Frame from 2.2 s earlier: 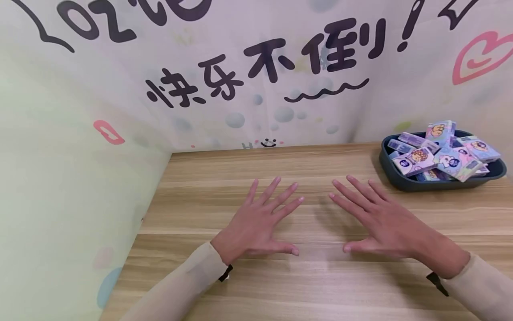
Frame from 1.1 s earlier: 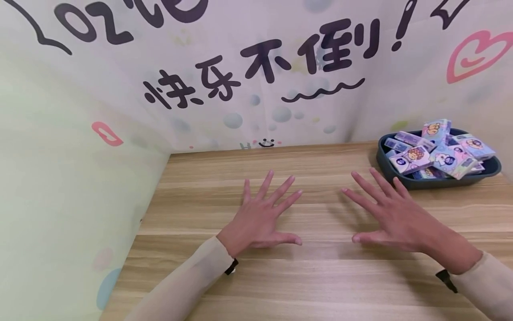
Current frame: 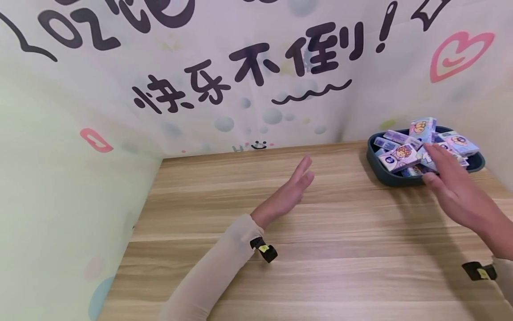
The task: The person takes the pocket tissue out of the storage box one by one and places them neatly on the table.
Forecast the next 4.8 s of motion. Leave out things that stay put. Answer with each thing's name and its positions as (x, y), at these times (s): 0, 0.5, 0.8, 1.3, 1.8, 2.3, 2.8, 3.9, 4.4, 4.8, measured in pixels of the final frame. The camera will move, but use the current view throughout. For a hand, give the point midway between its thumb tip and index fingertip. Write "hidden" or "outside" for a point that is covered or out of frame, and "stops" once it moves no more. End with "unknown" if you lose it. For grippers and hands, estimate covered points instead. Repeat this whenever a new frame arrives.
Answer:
dark blue storage box: (426, 160) (426, 160) (426, 160) (417, 165) (409, 170) (401, 174) (390, 185) (356, 205) (334, 214) (321, 218)
blue tissue pack with yellow cartoon: (458, 143) (458, 143) (458, 143) (449, 148) (440, 154) (432, 159) (421, 169) (388, 190) (368, 202) (354, 208)
blue tissue pack with white cartoon: (433, 156) (433, 156) (433, 156) (427, 164) (421, 171) (415, 178) (404, 189) (363, 216) (338, 228) (321, 233)
blue tissue pack with yellow cartoon: (422, 130) (422, 130) (422, 130) (413, 136) (405, 141) (397, 146) (386, 156) (354, 177) (335, 187) (320, 192)
left hand: (310, 160) (331, 158) (345, 164) (350, 169) (353, 171) (349, 174) (337, 182) (303, 201) (282, 209) (268, 214)
right hand: (424, 157) (475, 139) (478, 145) unknown

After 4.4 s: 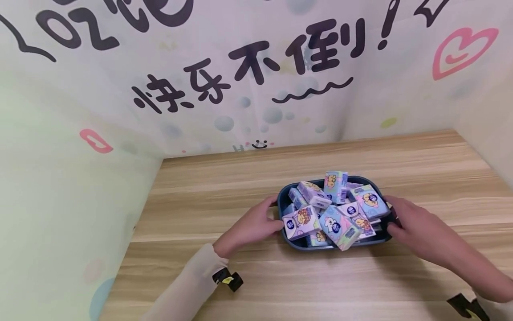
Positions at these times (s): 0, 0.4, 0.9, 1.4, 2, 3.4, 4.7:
dark blue storage box: (335, 213) (322, 218) (307, 222) (297, 223) (292, 224) stops
blue tissue pack with yellow cartoon: (370, 202) (356, 207) (342, 213) (332, 215) (326, 215) stops
blue tissue pack with white cartoon: (340, 227) (323, 233) (307, 238) (296, 240) (290, 240) stops
blue tissue pack with yellow cartoon: (336, 186) (322, 191) (309, 195) (300, 197) (295, 197) stops
left hand: (283, 209) (269, 214) (255, 217) (247, 219) (243, 218) stops
right hand: (385, 210) (370, 214) (354, 221) (343, 224) (336, 225) (334, 209) (326, 207)

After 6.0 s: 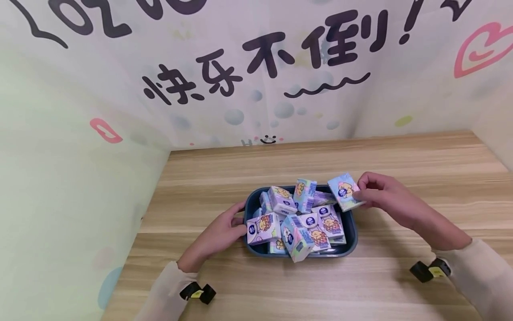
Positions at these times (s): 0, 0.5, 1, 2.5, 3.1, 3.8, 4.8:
blue tissue pack with yellow cartoon: (345, 192) (350, 170) (341, 168) stops
right hand: (356, 193) (357, 174) (346, 171) (353, 177) (347, 194) (310, 226) (301, 232)

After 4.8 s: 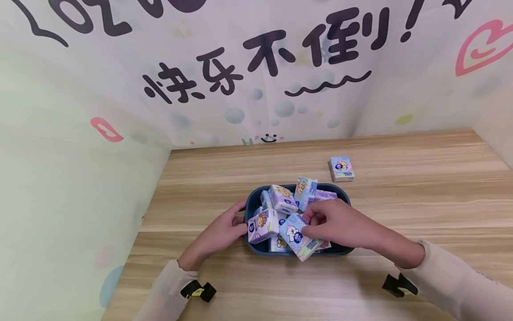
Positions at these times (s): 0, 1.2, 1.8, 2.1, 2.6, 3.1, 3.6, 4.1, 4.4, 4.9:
blue tissue pack with white cartoon: (301, 236) (344, 189) (368, 170) (368, 166) (364, 166) stops
right hand: (302, 231) (348, 185) (372, 168) (375, 164) (371, 163) (371, 165) (369, 167) stops

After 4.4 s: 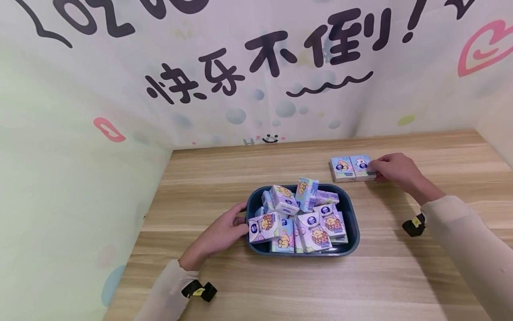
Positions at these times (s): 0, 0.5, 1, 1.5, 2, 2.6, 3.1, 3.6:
blue tissue pack with yellow cartoon: (307, 193) (307, 193) (307, 193) (307, 193) (307, 194) (318, 189) (332, 184) (356, 166)
right hand: (371, 166) (368, 165) (331, 174) (310, 175) (304, 181) (320, 178) (340, 172) (365, 164)

